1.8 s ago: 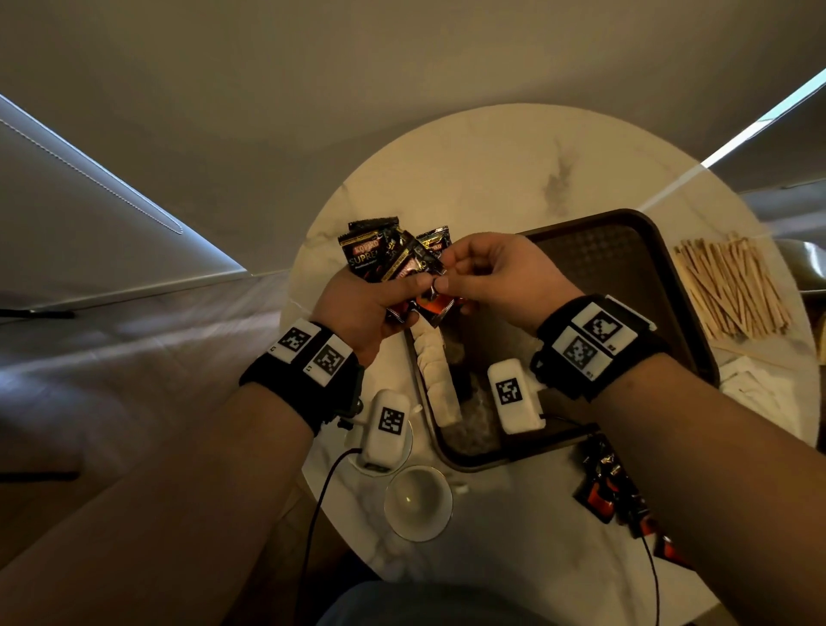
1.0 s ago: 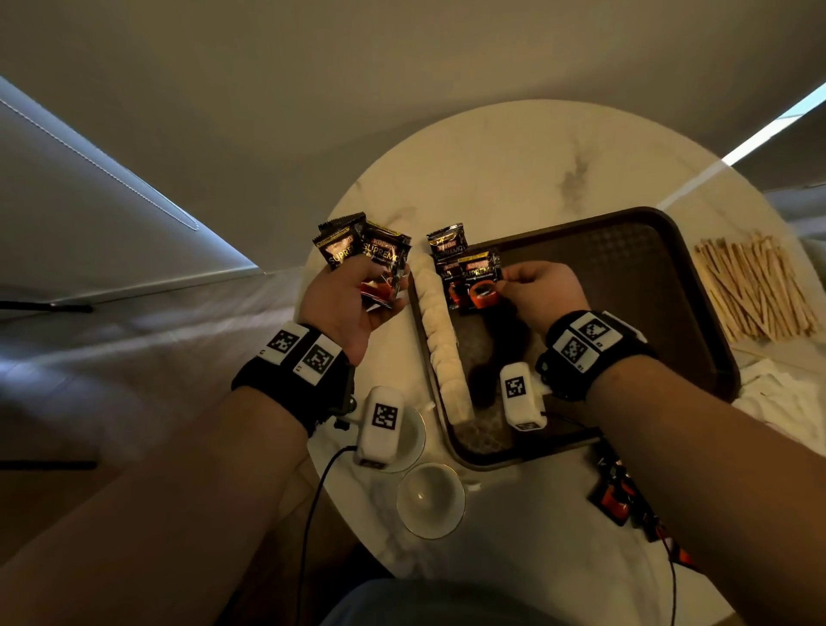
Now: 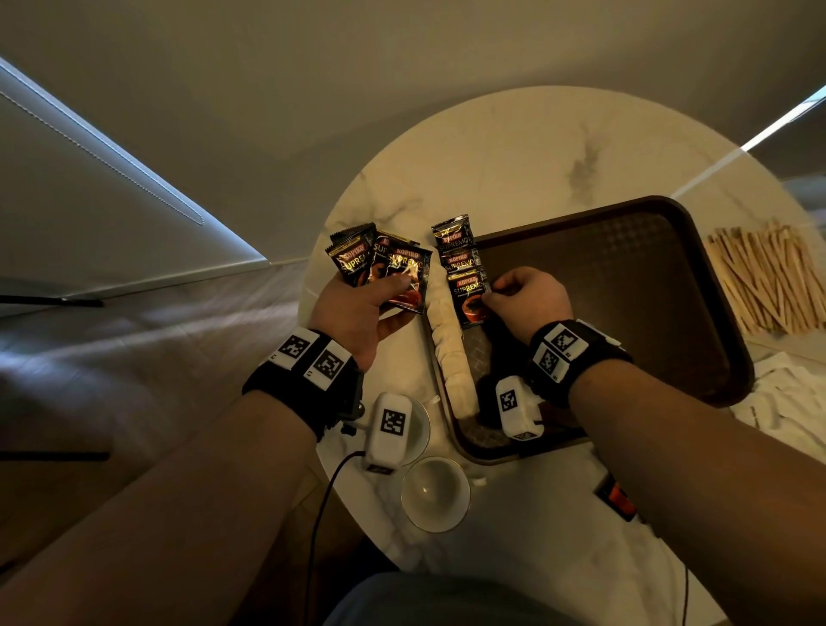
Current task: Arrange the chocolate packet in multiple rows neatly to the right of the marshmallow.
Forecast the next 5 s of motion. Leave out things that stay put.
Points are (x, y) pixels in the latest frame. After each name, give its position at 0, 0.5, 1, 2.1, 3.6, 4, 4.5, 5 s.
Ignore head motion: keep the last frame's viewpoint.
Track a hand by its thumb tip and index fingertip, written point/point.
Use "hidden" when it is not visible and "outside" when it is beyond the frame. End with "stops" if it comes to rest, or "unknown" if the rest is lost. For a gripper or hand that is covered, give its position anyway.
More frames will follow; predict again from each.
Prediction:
small bunch of dark chocolate packets: (379, 263) (400, 237) (384, 252) (394, 264) (395, 288) (400, 289) (417, 271) (413, 295)
black and red chocolate packet: hidden (451, 250) (497, 292) (477, 313) (478, 305) stops
black and red chocolate packet: hidden hidden hidden (424, 262) (486, 337) (487, 337) (495, 339) (495, 339)
black and red chocolate packet: hidden hidden hidden hidden hidden hidden (472, 292) (506, 371)
left hand: (406, 280)/(393, 264) (433, 257)/(423, 245) (405, 264)/(412, 255) (423, 291)/(410, 268) (409, 296)/(403, 282) (409, 307)/(409, 288) (452, 290)/(451, 268) (415, 304)/(419, 301)
right hand: (483, 292)/(493, 288) (467, 273)/(467, 268) (514, 293)/(511, 286) (495, 290)/(503, 293) (500, 341)/(510, 333) (502, 331)/(509, 326) (496, 290)/(493, 287) (528, 369)/(526, 370)

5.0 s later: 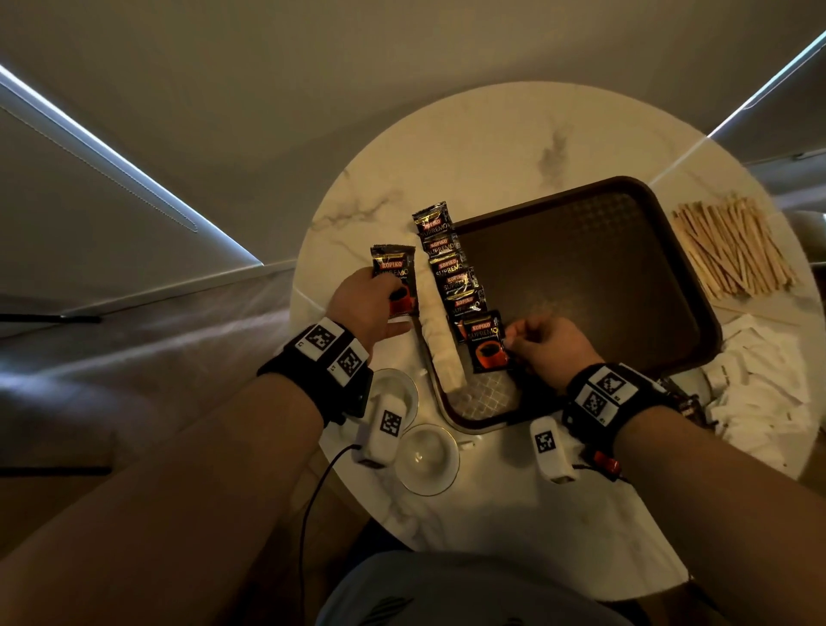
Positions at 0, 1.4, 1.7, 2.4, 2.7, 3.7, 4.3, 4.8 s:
small bunch of dark chocolate packets: (394, 276) (407, 282) (425, 270) (408, 280) (431, 266) hidden hidden hidden
black and red chocolate packet: hidden hidden hidden hidden (476, 274) (484, 367) (484, 367) (480, 361)
black and red chocolate packet: hidden hidden hidden hidden hidden (437, 299) (443, 299) (456, 299)
left hand: (396, 284)/(401, 281) (414, 293)/(413, 283) (439, 279)/(437, 262) (421, 289)/(421, 278) (466, 279)/(462, 260) (448, 310)/(448, 305) (453, 308)/(451, 305) (466, 306)/(461, 301)
right hand: (508, 342)/(505, 342) (484, 319)/(496, 326) (487, 259)/(481, 262) (504, 313)/(488, 296) (483, 283)/(483, 280) (508, 348)/(499, 331) (495, 338)/(491, 309) (492, 361)/(496, 333)

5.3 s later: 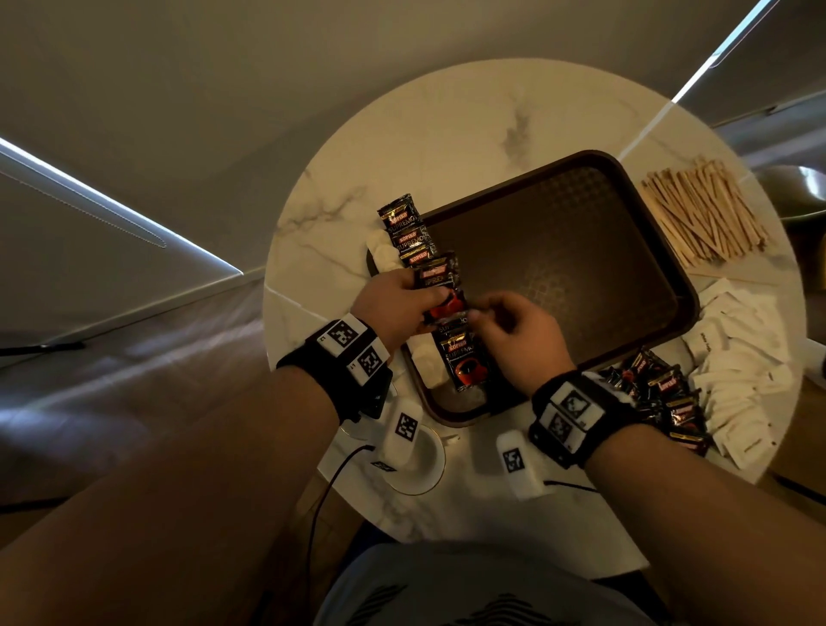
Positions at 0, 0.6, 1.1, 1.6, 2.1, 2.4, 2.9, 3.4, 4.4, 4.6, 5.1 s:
black and red chocolate packet: (440, 285) (477, 382) (470, 378) (466, 371) (464, 367) (467, 366) (468, 369) (466, 369) (473, 379) stops
large bunch of dark chocolate packets: (645, 392) (645, 392) (645, 392) (645, 392) (645, 392) (645, 392) (645, 392) (645, 392) (645, 392) (645, 392) outside
left hand: (447, 290)/(443, 284) (423, 280)/(405, 293) (421, 314)/(403, 299) (442, 339)/(466, 306) (449, 337)/(473, 296) (443, 330)/(459, 291) (455, 352)/(475, 327) (450, 349)/(473, 321) (463, 363)/(473, 314) (514, 331)/(519, 315) (626, 457)/(597, 411)
right hand: (472, 314)/(474, 303) (495, 373)/(489, 373) (475, 383)/(484, 350) (465, 390)/(481, 362) (465, 375)/(479, 329) (470, 370)/(477, 328) (465, 384)/(484, 337) (475, 378)/(486, 353) (501, 377)/(489, 344) (573, 354)/(558, 339) (661, 440)/(639, 359)

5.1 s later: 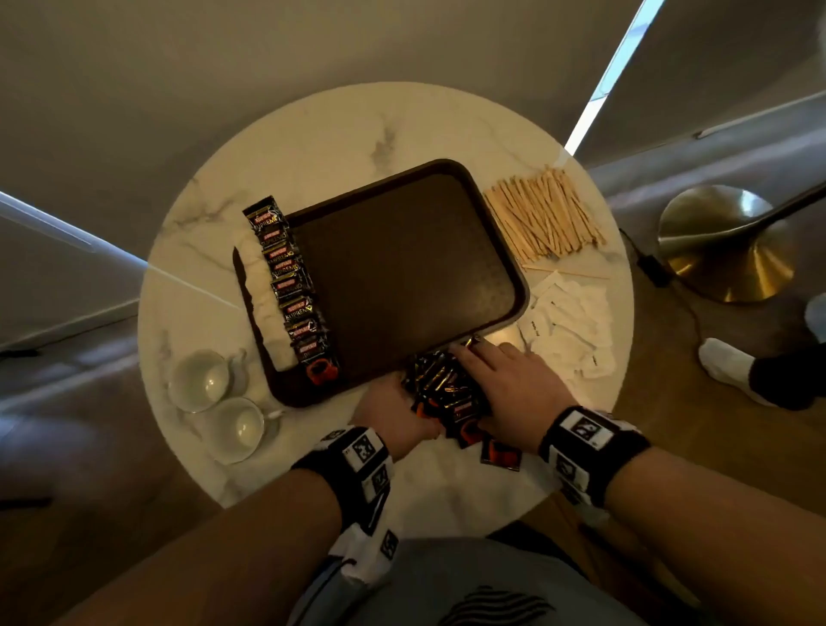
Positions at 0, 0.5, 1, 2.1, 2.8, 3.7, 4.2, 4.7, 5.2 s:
large bunch of dark chocolate packets: (445, 390) (432, 389) (399, 383) (258, 276) (193, 272) (210, 273) (224, 251) (205, 271) (210, 277)
black and red chocolate packet: hidden hidden hidden (266, 257) (301, 207) (291, 206) (255, 194) stops
black and red chocolate packet: hidden hidden hidden hidden hidden hidden (243, 250) (312, 226) (308, 234)
left hand: (438, 431)/(423, 389) (445, 423)/(430, 378) (417, 396)/(401, 373) (251, 287)/(272, 272) (179, 265)/(193, 259) (206, 267)/(208, 258) (210, 242)/(226, 239) (198, 273)/(191, 256) (203, 278)/(194, 259)
right hand: (473, 415)/(455, 340) (447, 398)/(429, 346) (416, 399)/(397, 350) (275, 264)/(291, 260) (314, 219)/(322, 215) (304, 205)/(324, 215) (258, 250)/(262, 247) (327, 223)/(329, 223) (313, 228)/(326, 222)

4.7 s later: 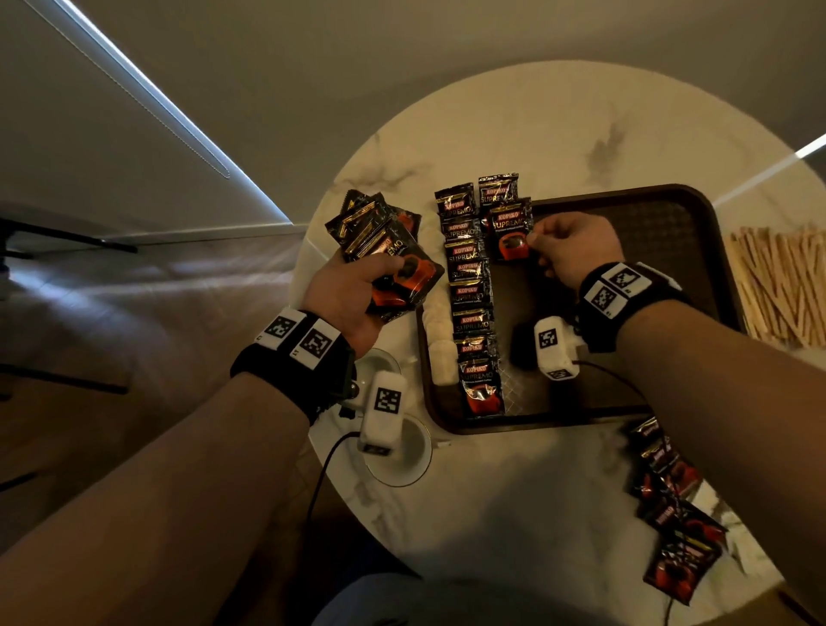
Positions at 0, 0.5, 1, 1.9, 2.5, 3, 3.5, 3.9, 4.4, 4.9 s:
large bunch of dark chocolate packets: (383, 252) (387, 259) (398, 256) (407, 228) (390, 249) (396, 260) (439, 234) (423, 233) (398, 249) (401, 257)
black and red chocolate packet: hidden hidden hidden (528, 227) (509, 259) (507, 259) (513, 261) (519, 264) stops
black and red chocolate packet: hidden hidden hidden hidden hidden hidden (477, 266) (528, 232) (512, 287) (513, 291)
left hand: (401, 266)/(389, 240) (404, 272)/(393, 245) (419, 272)/(405, 244) (412, 230)/(417, 225) (399, 250)/(392, 241) (409, 265)/(400, 252) (471, 251)/(458, 235) (428, 215)/(432, 223) (401, 231)/(406, 238) (405, 240)/(410, 244)
right hand: (531, 233)/(532, 233) (511, 234)/(526, 230) (509, 225)/(527, 219) (534, 227)/(555, 207) (511, 254)/(527, 244) (523, 239)/(521, 215) (480, 262)/(483, 246) (535, 230)/(537, 210) (518, 278)/(529, 272) (544, 254)/(538, 229)

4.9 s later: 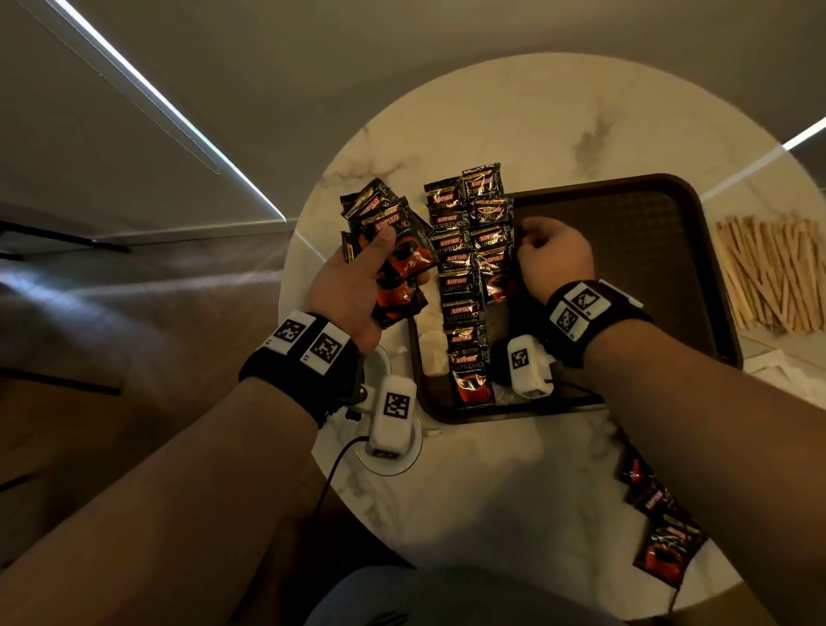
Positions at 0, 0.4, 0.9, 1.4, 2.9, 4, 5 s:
large bunch of dark chocolate packets: (387, 248) (386, 254) (419, 232) (417, 243) (427, 256) (411, 285) (442, 293)
black and red chocolate packet: hidden hidden (456, 260) (541, 245) (518, 313) (518, 313) hidden
black and red chocolate packet: hidden hidden hidden hidden (478, 265) (506, 323) (514, 335)
black and red chocolate packet: hidden hidden hidden hidden (426, 228) (405, 254) (515, 238)
left hand: (390, 230)/(396, 235) (386, 239)/(394, 242) (453, 245)/(439, 233) (428, 243)/(427, 237) (461, 270)/(449, 254) (416, 282)/(418, 262) (446, 298)/(460, 271)
right hand: (531, 244)/(524, 220) (517, 235)/(505, 207) (458, 259)/(470, 237) (537, 243)/(550, 224) (499, 270)/(499, 260) (530, 311)/(529, 298) (526, 259)/(519, 244)

